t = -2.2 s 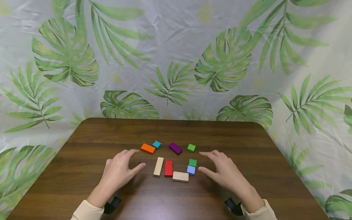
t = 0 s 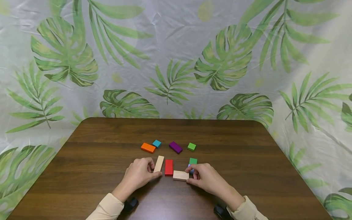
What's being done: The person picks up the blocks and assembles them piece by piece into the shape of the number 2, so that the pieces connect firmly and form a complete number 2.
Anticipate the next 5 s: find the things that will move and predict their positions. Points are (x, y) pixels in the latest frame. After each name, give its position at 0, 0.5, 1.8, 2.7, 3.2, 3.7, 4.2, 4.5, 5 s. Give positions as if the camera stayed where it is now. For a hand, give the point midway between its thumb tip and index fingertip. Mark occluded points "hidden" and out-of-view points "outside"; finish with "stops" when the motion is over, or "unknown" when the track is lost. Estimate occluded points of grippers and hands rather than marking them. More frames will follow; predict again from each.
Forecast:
long narrow natural wood block: (159, 164) (158, 165) (153, 178) (155, 180) (155, 180) (156, 181) stops
short wide natural wood block: (181, 175) (181, 175) (181, 176) (181, 177) (182, 179) (180, 181) (177, 182) stops
left hand: (160, 172) (155, 172) (148, 180) (149, 181) (150, 181) (151, 181) (152, 182) stops
right hand: (188, 176) (188, 176) (188, 176) (188, 176) (189, 179) (187, 180) (185, 182) stops

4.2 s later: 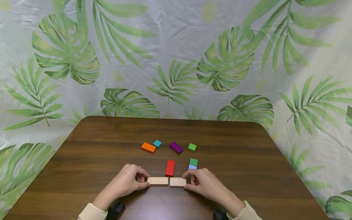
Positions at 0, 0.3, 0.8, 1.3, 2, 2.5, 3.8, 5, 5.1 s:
red rectangular block: (170, 168) (170, 168) (170, 168) (170, 168) (170, 168) (170, 168) (166, 168) (158, 167) (157, 168)
right hand: (186, 182) (185, 183) (185, 183) (185, 183) (187, 175) (182, 166) (171, 163) (166, 164) (166, 165)

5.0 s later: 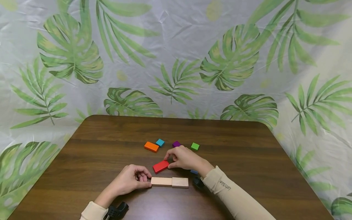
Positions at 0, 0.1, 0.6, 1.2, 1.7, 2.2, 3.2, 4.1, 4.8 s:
purple rectangular block: (177, 145) (177, 145) (177, 145) (177, 145) (177, 145) (177, 145) (178, 147) (177, 150) (176, 154)
right hand: (169, 164) (168, 164) (166, 166) (165, 167) (166, 165) (177, 150) (182, 148) (181, 150) (181, 152)

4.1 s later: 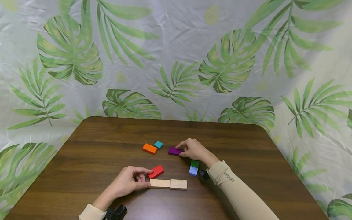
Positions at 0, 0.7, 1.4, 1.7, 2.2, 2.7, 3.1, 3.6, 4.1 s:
purple rectangular block: (176, 151) (175, 155) (174, 157) (174, 157) (173, 157) (170, 160) (169, 162) stops
right hand: (180, 151) (179, 153) (178, 154) (181, 153) (180, 154) (177, 156) (176, 159) unknown

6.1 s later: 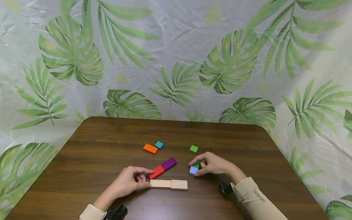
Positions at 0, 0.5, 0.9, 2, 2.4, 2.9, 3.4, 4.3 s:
light blue square block: (194, 171) (195, 168) (198, 165) (194, 161) (194, 161) (189, 157) (182, 155) (177, 156)
dark green square block: (196, 166) (199, 163) (203, 161) (200, 158) stops
right hand: (195, 170) (196, 167) (200, 164) (195, 160) (197, 161) (194, 157) (186, 155) (180, 156)

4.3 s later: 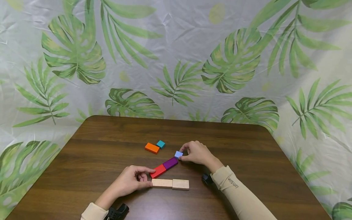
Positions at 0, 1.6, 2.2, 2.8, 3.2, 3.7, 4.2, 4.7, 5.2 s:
right hand: (182, 155) (185, 151) (199, 146) stops

